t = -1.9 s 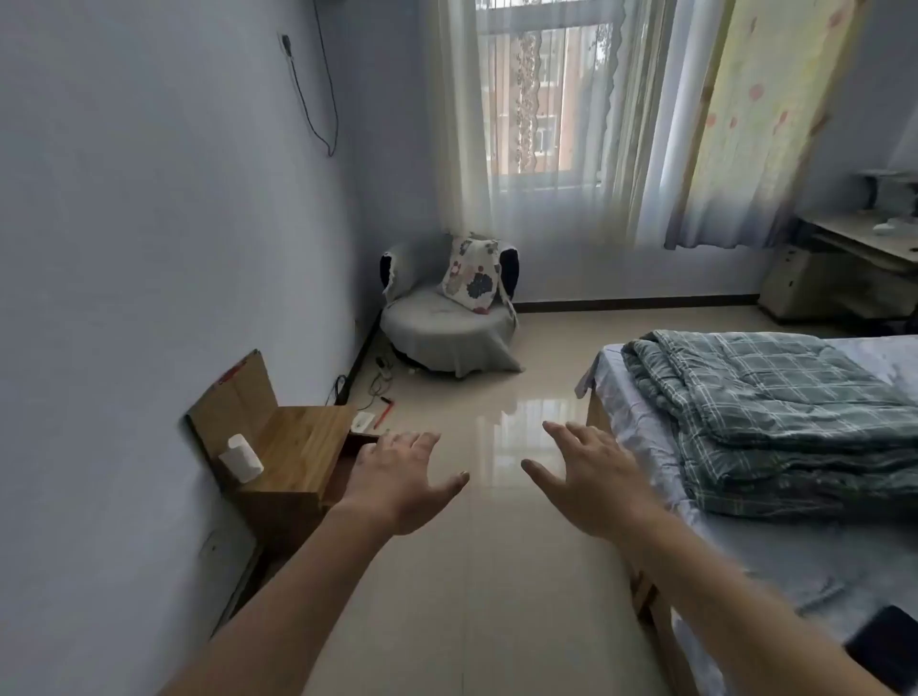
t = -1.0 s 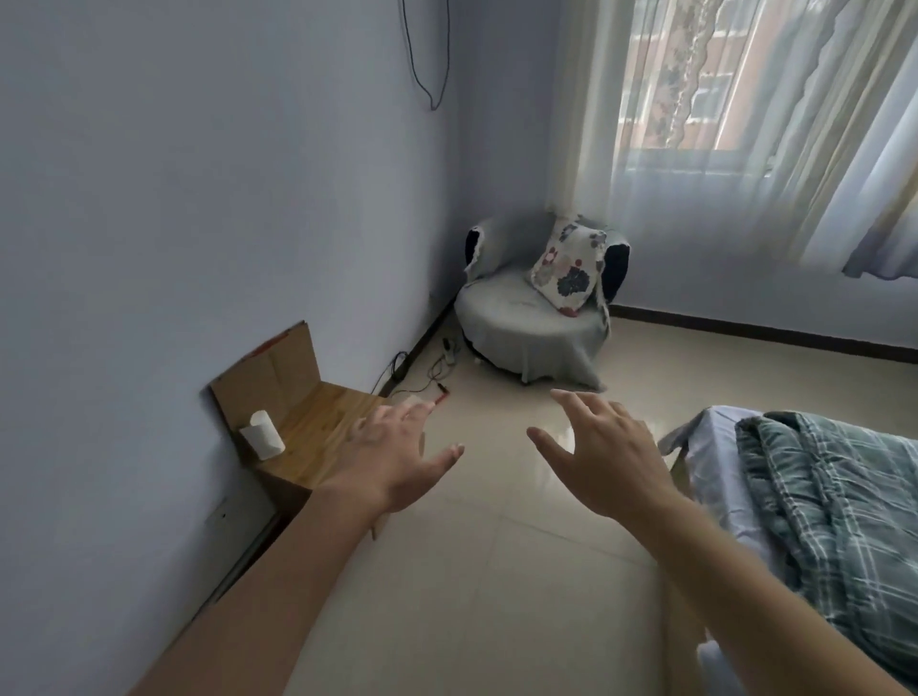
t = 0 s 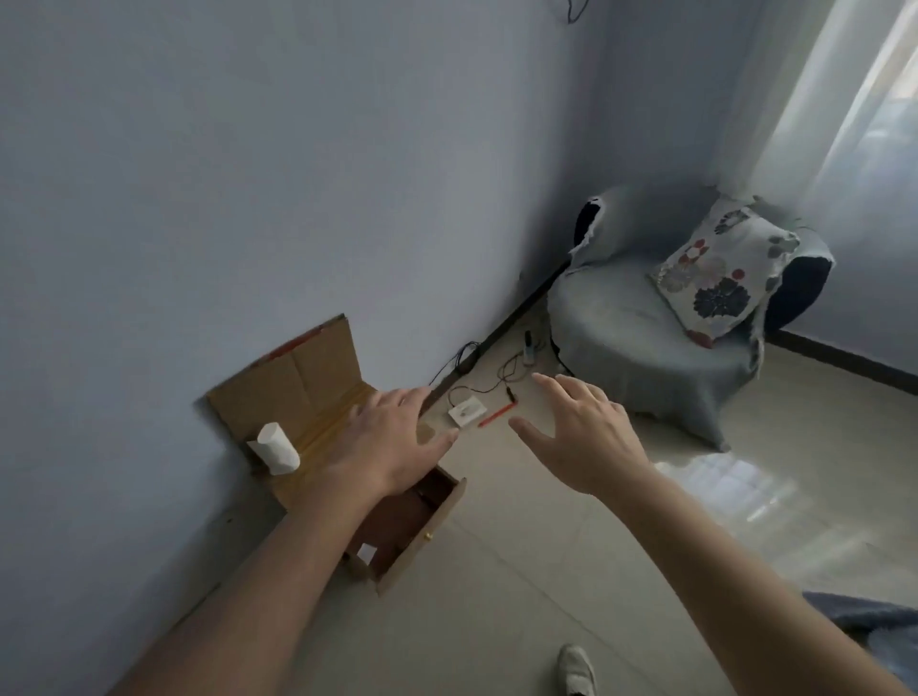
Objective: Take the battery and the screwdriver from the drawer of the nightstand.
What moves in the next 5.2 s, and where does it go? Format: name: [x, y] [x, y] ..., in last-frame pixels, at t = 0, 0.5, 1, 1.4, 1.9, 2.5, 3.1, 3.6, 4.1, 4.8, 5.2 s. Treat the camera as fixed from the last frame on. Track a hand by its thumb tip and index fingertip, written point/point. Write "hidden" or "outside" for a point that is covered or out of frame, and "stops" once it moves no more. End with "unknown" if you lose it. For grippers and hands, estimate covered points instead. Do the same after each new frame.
left hand: [458, 424]/[428, 380] [453, 375]/[409, 358] [389, 424]/[357, 417] [374, 439]/[352, 443] [397, 503]/[383, 502] [404, 525]/[397, 519] [410, 531]/[403, 524] [414, 540]/[408, 531] [415, 542]/[408, 537] stops
right hand: [513, 413]/[536, 368] [501, 348]/[497, 317] [437, 391]/[430, 370] [410, 411]/[407, 396] [424, 475]/[416, 465] [423, 503]/[408, 490] [425, 510]/[412, 495] [426, 506]/[421, 500] [426, 502]/[415, 499] stops

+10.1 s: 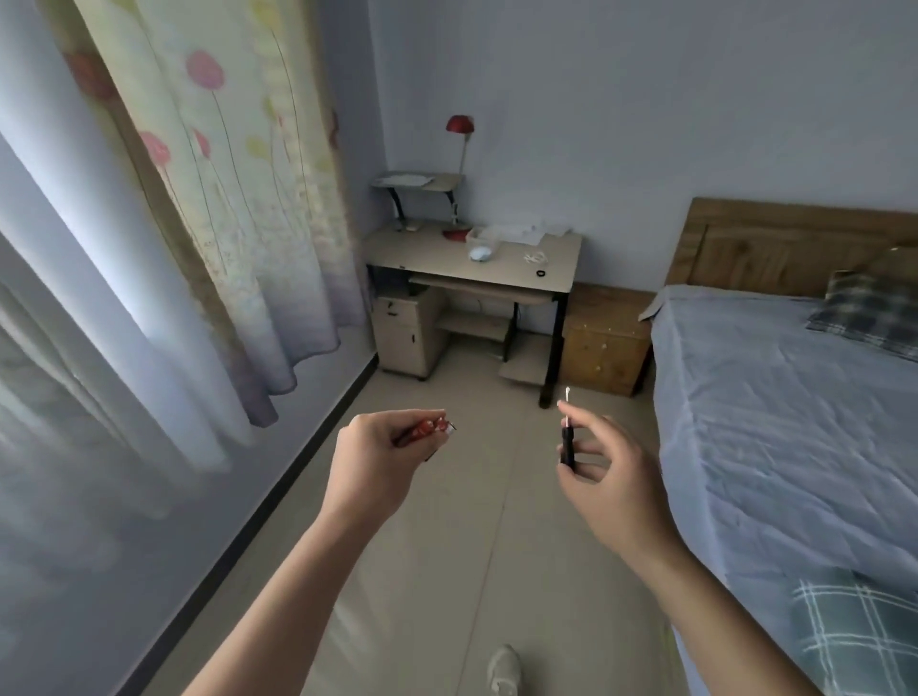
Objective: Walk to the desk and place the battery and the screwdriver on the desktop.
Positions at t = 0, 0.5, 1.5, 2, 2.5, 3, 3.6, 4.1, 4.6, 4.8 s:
bunch of red and dark blue batteries: [426, 429] [445, 264] [458, 200] [489, 203] [507, 227] [515, 250] [516, 255] stops
small black screwdriver: [568, 433] [528, 261] [509, 206] [529, 207] [533, 231] [528, 244] stops
left hand: [449, 429]/[445, 419] [460, 253]/[458, 247] [464, 193]/[464, 190] [496, 196]/[497, 195] [514, 219]/[512, 220] [520, 242]/[518, 243] [520, 246]/[519, 247] stops
right hand: [565, 465]/[558, 408] [527, 284]/[520, 245] [506, 217]/[509, 197] [526, 216]/[528, 200] [531, 237]/[533, 225] [525, 248]/[528, 239] stops

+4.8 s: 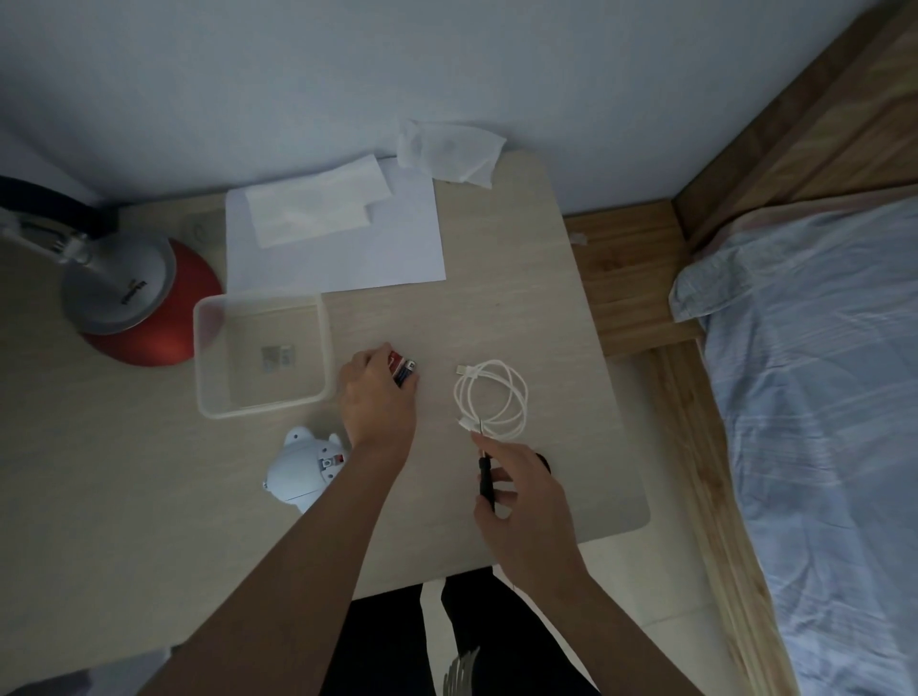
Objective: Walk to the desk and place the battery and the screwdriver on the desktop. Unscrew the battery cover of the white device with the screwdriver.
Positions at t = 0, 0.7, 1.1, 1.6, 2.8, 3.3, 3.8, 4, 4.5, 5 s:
bunch of red and dark blue batteries: [400, 366] [376, 357] stops
small black screwdriver: [486, 472] [489, 478] [461, 487] [392, 482] [353, 485] [354, 486] [333, 467] stops
left hand: [411, 371]/[387, 349] [421, 421]/[389, 376] [314, 496]/[276, 456] [316, 502]/[280, 451] [312, 500]/[289, 442] [315, 502]/[292, 444] stops
right hand: [484, 499]/[473, 436] [488, 505]/[471, 438] [466, 513]/[443, 453] [402, 504]/[374, 472] [338, 480]/[334, 475] [336, 480]/[335, 481] [330, 473]/[335, 467] [325, 480]/[332, 468] [334, 476]/[340, 478] [325, 474]/[325, 464]

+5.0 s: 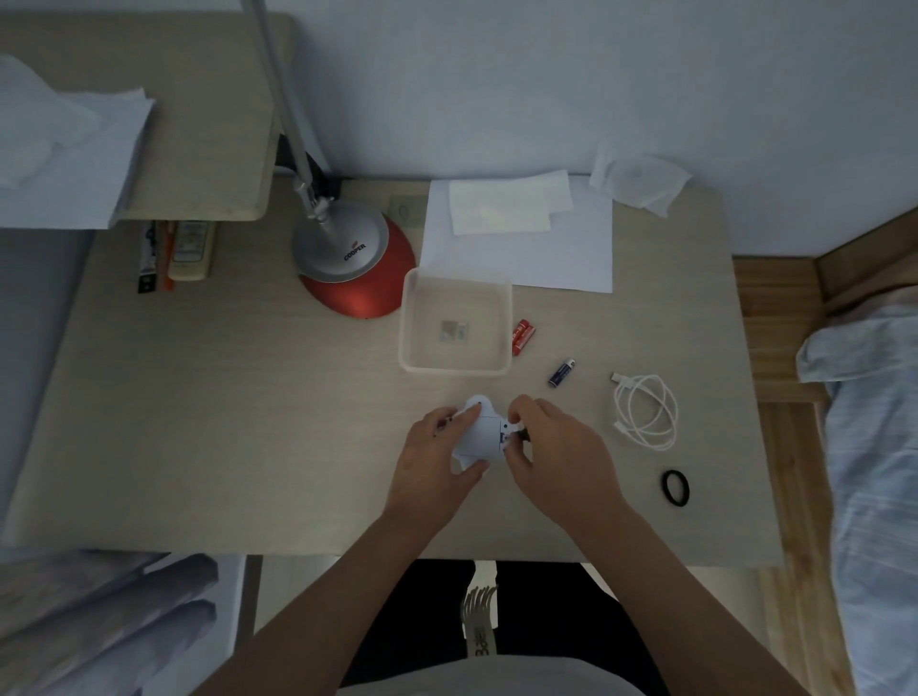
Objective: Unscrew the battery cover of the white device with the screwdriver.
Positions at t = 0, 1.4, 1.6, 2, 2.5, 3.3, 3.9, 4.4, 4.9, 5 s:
small black screwdriver: [522, 435] [522, 439] [520, 440] [522, 440] [525, 436] [523, 438] [532, 439] [526, 445] [557, 459] [571, 460]
right hand: [516, 437]/[518, 428] [517, 434]/[524, 434] [514, 449]/[523, 436] [516, 437]/[529, 440] [523, 441]/[530, 440] [523, 450]/[526, 436] [521, 437]/[542, 455] [523, 452]/[527, 445] [549, 455]/[558, 463] [565, 460]/[573, 463]

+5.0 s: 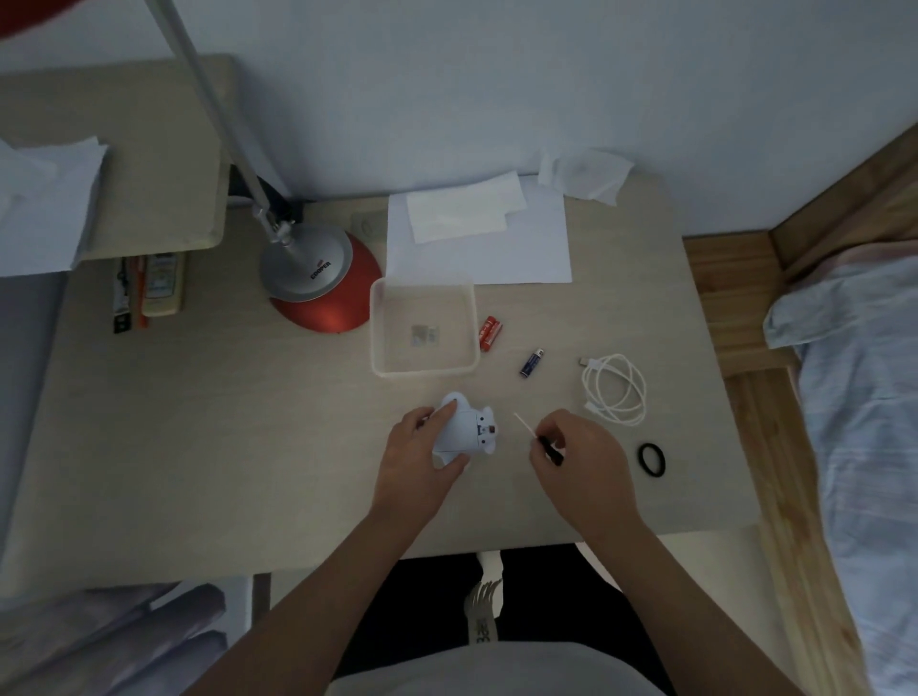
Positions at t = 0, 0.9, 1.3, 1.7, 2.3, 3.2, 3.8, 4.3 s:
left hand: [464, 459]/[450, 404] [465, 459]/[451, 406] [464, 456]/[451, 404] [462, 456]/[450, 403] [461, 456]/[448, 404] [456, 450]/[490, 410] [435, 465]/[480, 427] [440, 466]/[482, 428]
right hand: [538, 443]/[544, 446] [542, 442]/[551, 447] [538, 447]/[548, 447] [493, 441]/[502, 386] [488, 448]/[478, 409] stops

